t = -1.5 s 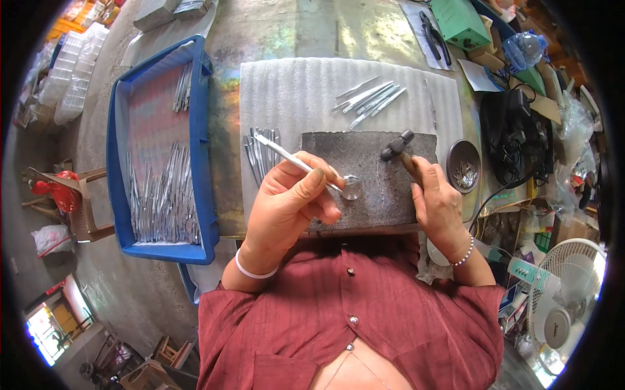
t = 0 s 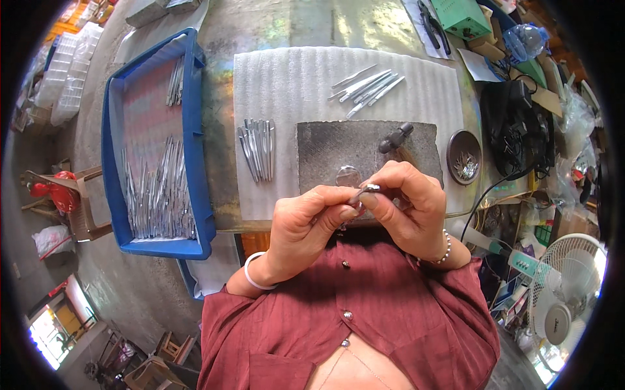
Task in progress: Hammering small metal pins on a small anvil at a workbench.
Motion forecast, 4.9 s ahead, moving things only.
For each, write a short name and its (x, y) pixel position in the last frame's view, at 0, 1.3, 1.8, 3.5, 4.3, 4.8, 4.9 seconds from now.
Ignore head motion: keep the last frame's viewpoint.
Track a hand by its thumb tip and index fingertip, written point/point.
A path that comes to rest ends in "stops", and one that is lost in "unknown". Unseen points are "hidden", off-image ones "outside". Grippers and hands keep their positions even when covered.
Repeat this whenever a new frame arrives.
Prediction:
slim silver compass leg: (359, 194) (365, 233) (387, 241) (294, 184) (347, 220) (339, 233) (342, 232)
silver metal piece with small screw: (371, 189) (375, 228) (392, 236) hidden (438, 96) stops
left hand: (352, 211)/(357, 194) (379, 207)/(371, 211) (403, 216)/(393, 224) (282, 170)/(287, 158) (340, 239)/(336, 233) (341, 236)/(343, 233) (344, 234)/(347, 230)
right hand: (364, 200)/(368, 186) (383, 179)/(382, 194) (410, 191)/(408, 207) (427, 86)/(428, 72) (344, 218)/(340, 213) (339, 209)/(338, 214) (341, 207)/(337, 212)

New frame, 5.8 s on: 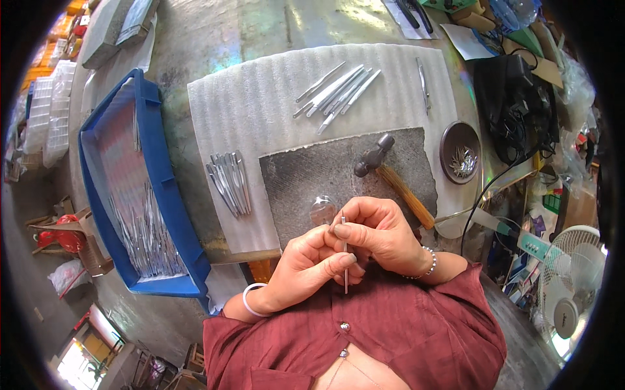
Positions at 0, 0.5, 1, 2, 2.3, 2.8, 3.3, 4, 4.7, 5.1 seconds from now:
slim silver compass leg: (345, 253) (340, 256) (314, 273) (321, 271) (322, 267) (305, 261) (309, 273) (333, 295) (347, 287) (350, 282)
left hand: (348, 257)/(349, 252) (339, 249)/(347, 250) (318, 270)/(324, 257) (325, 274)/(336, 267) (322, 266)/(337, 264) (305, 260)/(322, 255) (310, 274)/(325, 270) (337, 296)/(347, 293) (350, 284)/(360, 287) (352, 278)/(363, 280)
right hand: (342, 229)/(338, 229) (337, 226)/(332, 231) (313, 242)/(302, 246) (317, 249)/(319, 249) (316, 237)/(320, 240) (294, 232)/(298, 235) (300, 248)/(301, 248) (332, 271)/(323, 272) (347, 259)/(343, 259) (349, 248)/(343, 251)

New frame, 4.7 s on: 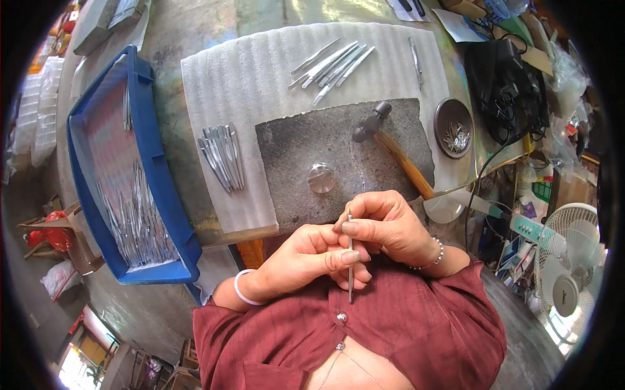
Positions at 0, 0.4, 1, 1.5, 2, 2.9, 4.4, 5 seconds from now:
ball-peen hammer with wooden handle: (389, 145) (389, 145) (389, 145) (389, 145) (385, 139) (481, 126) (483, 122) (357, 182)
slim silver compass leg: (351, 257) (353, 251) (340, 215) (215, 190) hidden hidden hidden hidden
slim silver compass leg: (314, 56) (314, 56) (314, 56) (314, 56) (314, 56) (275, 136) (255, 205) (286, 192)
left hand: (354, 253)/(364, 258) (356, 246)/(367, 250) (316, 226)/(332, 213) (212, 182)/(212, 177) (238, 128)/(227, 118) (241, 149)/(234, 146) (291, 202)/(292, 192) (307, 209)/(312, 200)
right hand: (348, 228)/(344, 227) (351, 215)/(345, 219) (357, 196)/(346, 196) (355, 208)/(350, 181) (398, 170)/(403, 139) (468, 134)/(469, 130) (463, 137)/(462, 136) (346, 227)/(341, 215)

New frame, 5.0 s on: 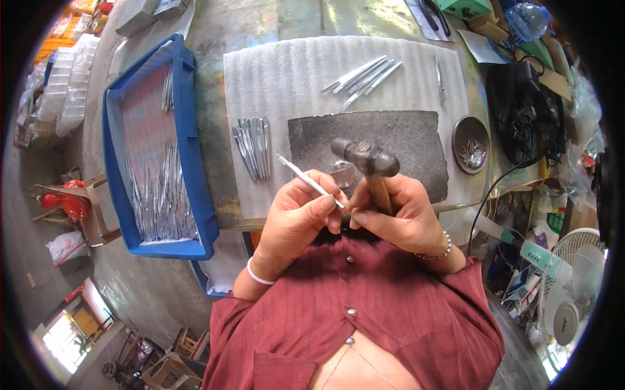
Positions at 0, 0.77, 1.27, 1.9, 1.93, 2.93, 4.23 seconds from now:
ball-peen hammer with wooden handle: (374, 178) (370, 170) (346, 168) (379, 158) (378, 159) (375, 156) (407, 237)
slim silver compass leg: (310, 181) (294, 191) (273, 176) (296, 177) (296, 177) (312, 187) (357, 190)
left hand: (326, 198)/(332, 191) (335, 207)/(335, 202) (297, 188)/(304, 184) (328, 183)/(334, 178) (328, 183)/(335, 179) (334, 183)/(338, 176) (338, 188)/(348, 180)
right hand: (360, 219)/(356, 207) (352, 213)/(354, 200) (351, 194)/(351, 156) (370, 181)/(371, 159) (370, 180)/(371, 160) (372, 175)/(369, 158) (417, 254)/(417, 219)

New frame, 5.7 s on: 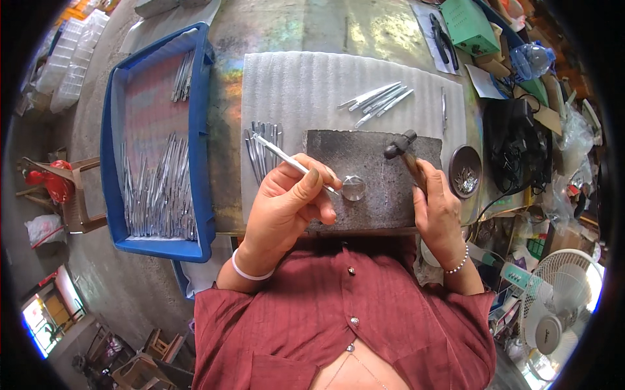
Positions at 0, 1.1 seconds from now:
ball-peen hammer with wooden handle: (409, 161) (396, 175)
slim silver compass leg: (293, 162) (290, 188)
left hand: (310, 171)/(323, 177) (295, 189)/(303, 186)
right hand: (420, 191)/(423, 159) (430, 96)/(439, 81)

